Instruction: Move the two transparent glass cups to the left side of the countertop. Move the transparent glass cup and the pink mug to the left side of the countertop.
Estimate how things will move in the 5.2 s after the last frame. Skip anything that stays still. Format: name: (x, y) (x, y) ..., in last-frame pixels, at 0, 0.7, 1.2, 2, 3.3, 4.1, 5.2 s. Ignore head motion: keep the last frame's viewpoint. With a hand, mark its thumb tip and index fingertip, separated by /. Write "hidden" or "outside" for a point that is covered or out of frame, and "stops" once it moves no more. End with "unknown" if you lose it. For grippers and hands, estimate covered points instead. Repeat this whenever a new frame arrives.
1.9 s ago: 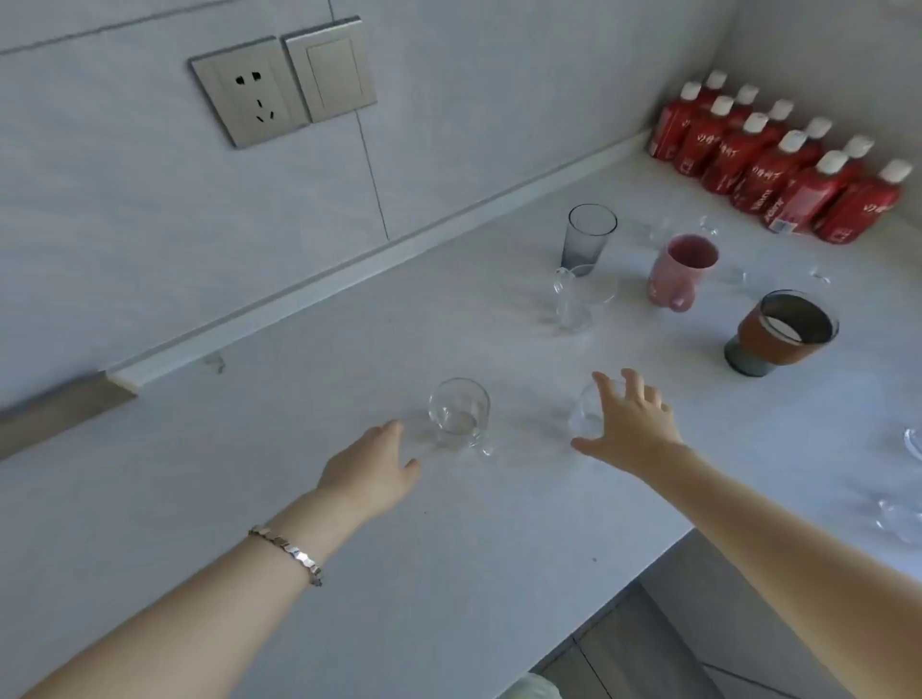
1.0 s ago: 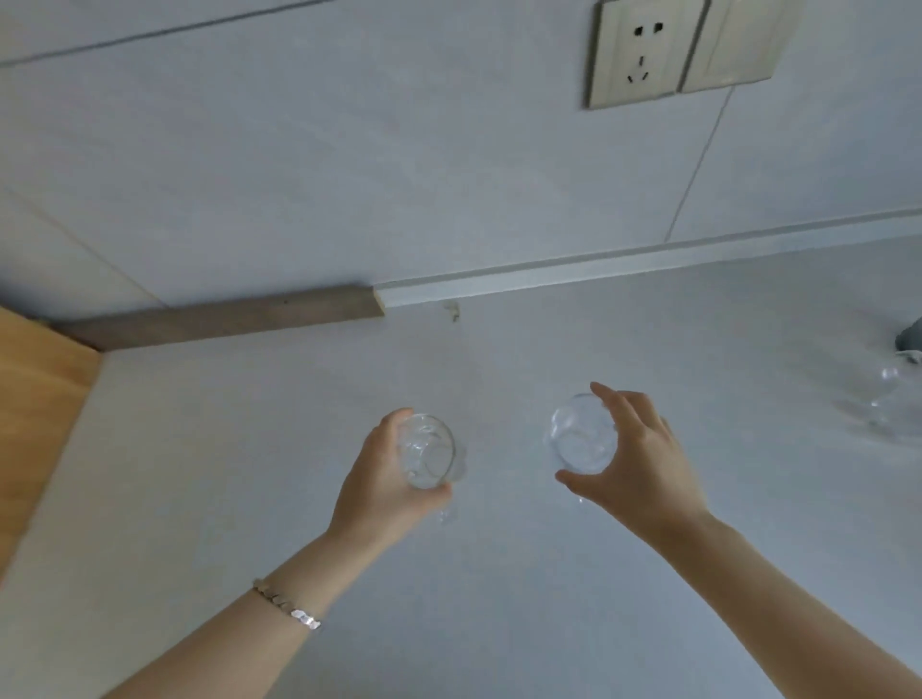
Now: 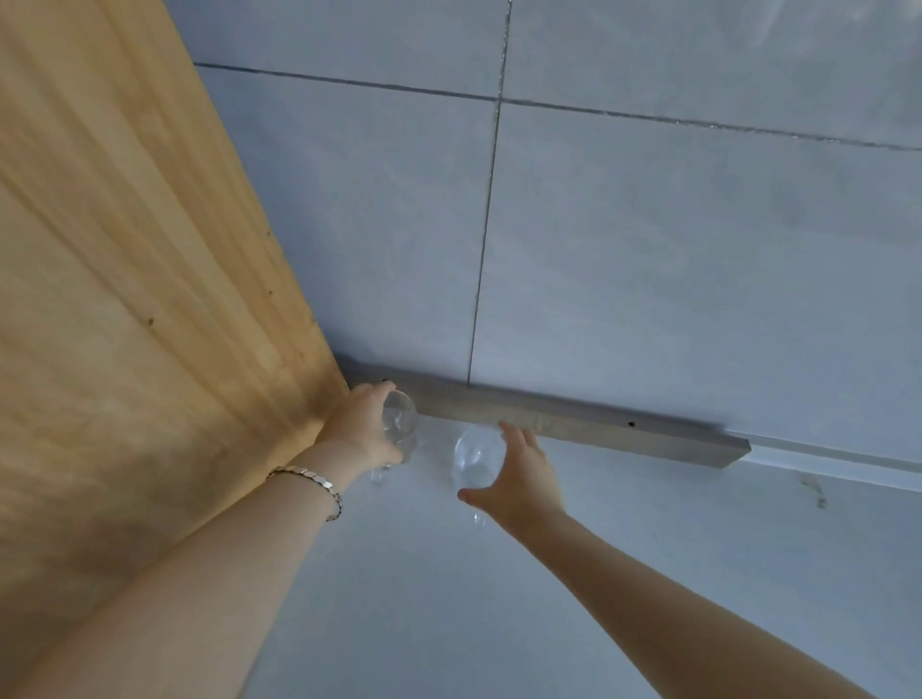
clear glass mug: (396, 424) (372, 419) stops
clear glass mug: (478, 460) (431, 423) stops
clear glass mug: outside outside outside outside outside (524, 500) (505, 435)
pink mug: outside outside outside outside outside (713, 624) (564, 440)
left hand: (397, 454)/(392, 382) (439, 520)/(442, 486) outside outside outside (577, 494)/(499, 458) (492, 451)/(518, 381)
right hand: (458, 490)/(497, 417) (574, 567)/(573, 541) outside outside outside (706, 686)/(727, 553) (542, 475)/(606, 405)

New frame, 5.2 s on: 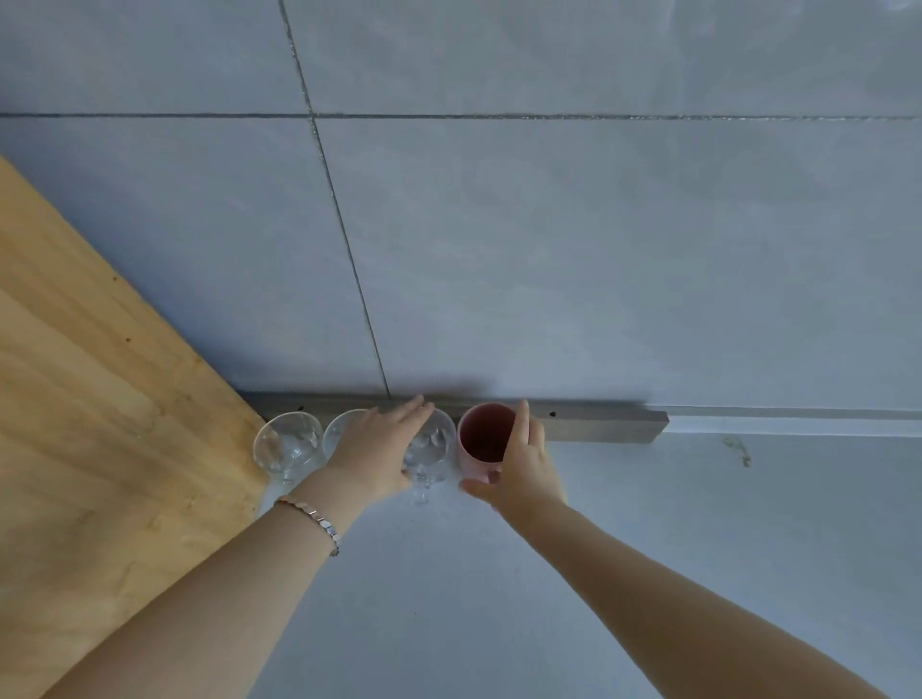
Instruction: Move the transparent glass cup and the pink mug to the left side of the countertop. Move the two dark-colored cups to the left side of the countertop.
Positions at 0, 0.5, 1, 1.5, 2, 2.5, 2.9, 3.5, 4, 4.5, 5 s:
gray ribbed glass tumbler: outside outside outside outside outside outside outside outside outside (362, 682) (254, 572)
dark glass with orange sleeve: outside outside outside outside outside outside outside outside (639, 594) (557, 446) (562, 450)
left hand: (412, 463)/(432, 388) (656, 637)/(641, 609) outside outside outside outside unknown
right hand: (463, 479)/(522, 399) outside/(793, 664) outside outside outside outside unknown

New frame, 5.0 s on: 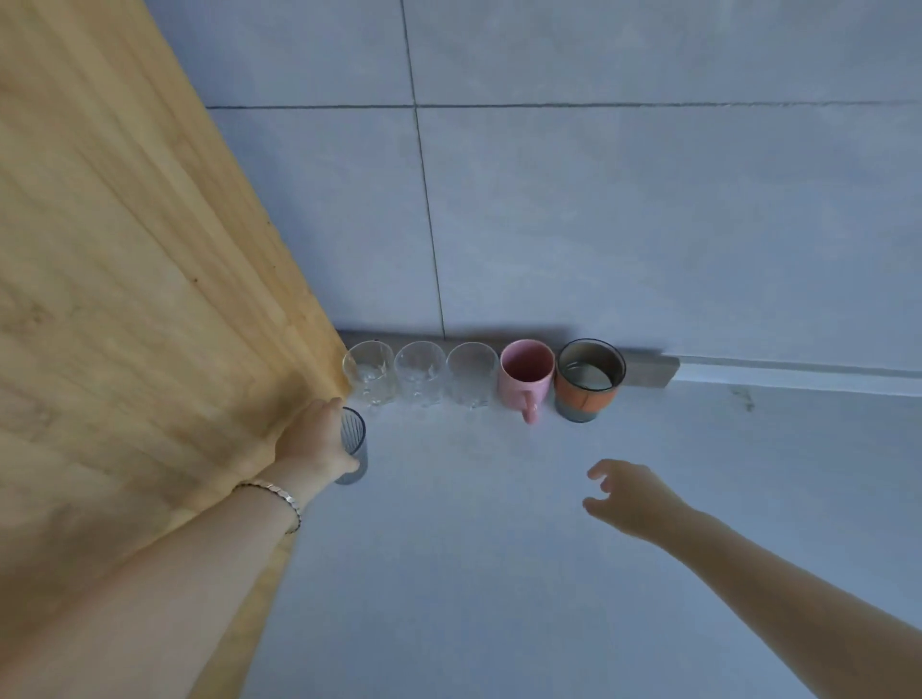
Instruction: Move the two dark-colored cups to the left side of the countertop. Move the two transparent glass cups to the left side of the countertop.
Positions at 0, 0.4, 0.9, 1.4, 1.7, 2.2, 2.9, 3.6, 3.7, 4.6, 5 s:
clear glass with red print: hidden hidden hidden hidden hidden hidden hidden outside outside (464, 675) (392, 460)
clear glass mug: hidden hidden hidden hidden hidden hidden hidden outside outside (648, 616) (520, 504)
left hand: (358, 463)/(340, 407) (341, 454)/(341, 400) (673, 596)/(659, 559) outside outside outside unknown
right hand: (586, 496)/(589, 469) (568, 564)/(571, 539) outside unknown

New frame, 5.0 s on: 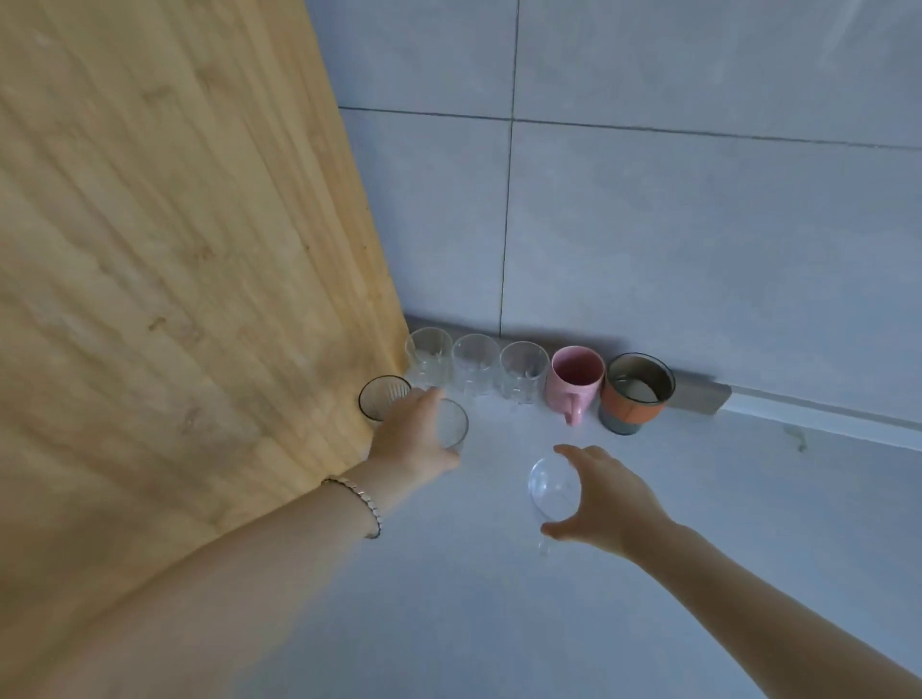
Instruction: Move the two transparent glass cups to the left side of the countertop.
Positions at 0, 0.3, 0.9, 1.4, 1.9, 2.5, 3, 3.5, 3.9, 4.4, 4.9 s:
clear glass mug: (555, 490) (524, 458) (493, 424) stops
left hand: (457, 453)/(441, 406) (455, 425)/(447, 389) (451, 430)/(455, 370) (730, 588)/(721, 571) outside outside outside outside outside unknown
right hand: (535, 526)/(550, 439) (500, 481)/(531, 415) (486, 454)/(529, 399) outside/(846, 685) unknown

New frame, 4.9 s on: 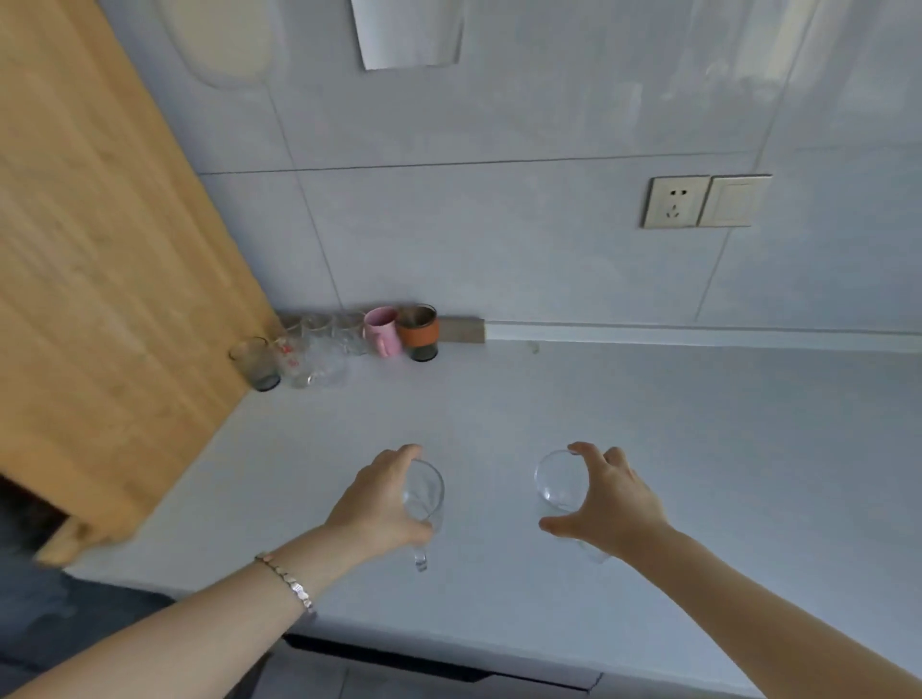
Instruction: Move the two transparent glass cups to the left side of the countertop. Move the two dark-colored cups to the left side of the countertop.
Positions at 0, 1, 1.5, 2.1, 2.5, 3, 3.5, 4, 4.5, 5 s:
clear glass mug: (422, 496) (363, 355) stops
clear glass mug: (563, 484) (426, 373) (405, 361) (398, 365) stops
left hand: (435, 527)/(422, 446) (367, 365)/(366, 338) (369, 367)/(374, 337) (371, 387)/(382, 354) (559, 457)/(565, 450) outside outside outside outside outside
right hand: (537, 522)/(564, 444) (406, 386)/(435, 351) (381, 366)/(422, 348) (417, 405)/(437, 400) (627, 534)/(654, 528) outside unknown

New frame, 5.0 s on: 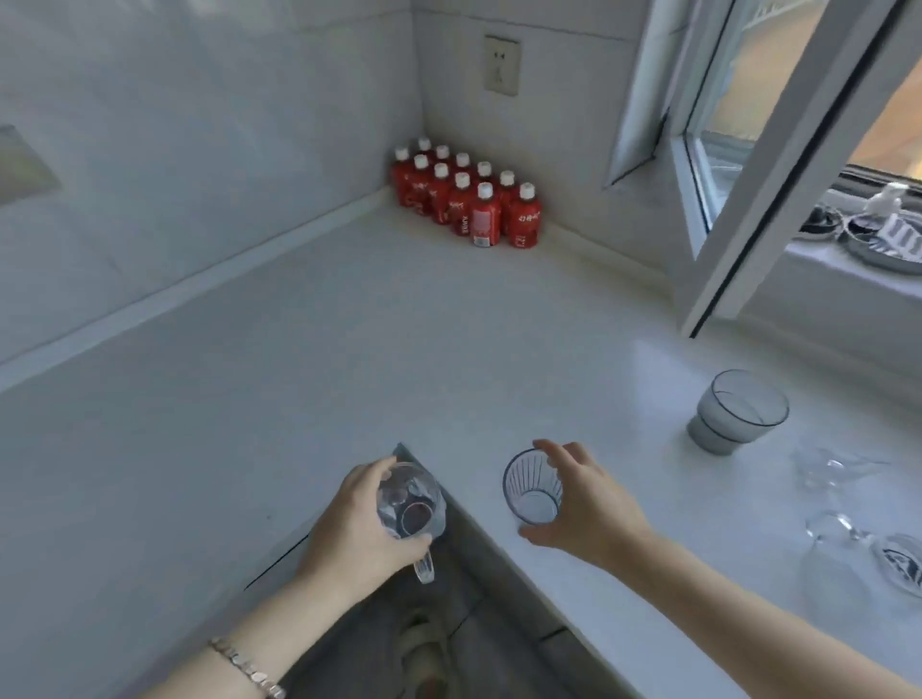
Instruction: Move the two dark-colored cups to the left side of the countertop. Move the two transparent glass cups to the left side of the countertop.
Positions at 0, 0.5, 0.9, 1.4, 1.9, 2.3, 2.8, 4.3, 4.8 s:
clear glass mug: (412, 503) outside outside outside outside outside outside hidden hidden
blue-gray ribbed glass tumbler: (534, 489) outside outside outside outside outside outside hidden hidden
left hand: (433, 537)/(402, 455) outside outside outside outside outside outside (582, 442)/(586, 442) (698, 438)/(694, 418)
right hand: (516, 524)/(531, 430) outside outside outside outside outside outside (799, 596)/(835, 590) (838, 550)/(898, 544)

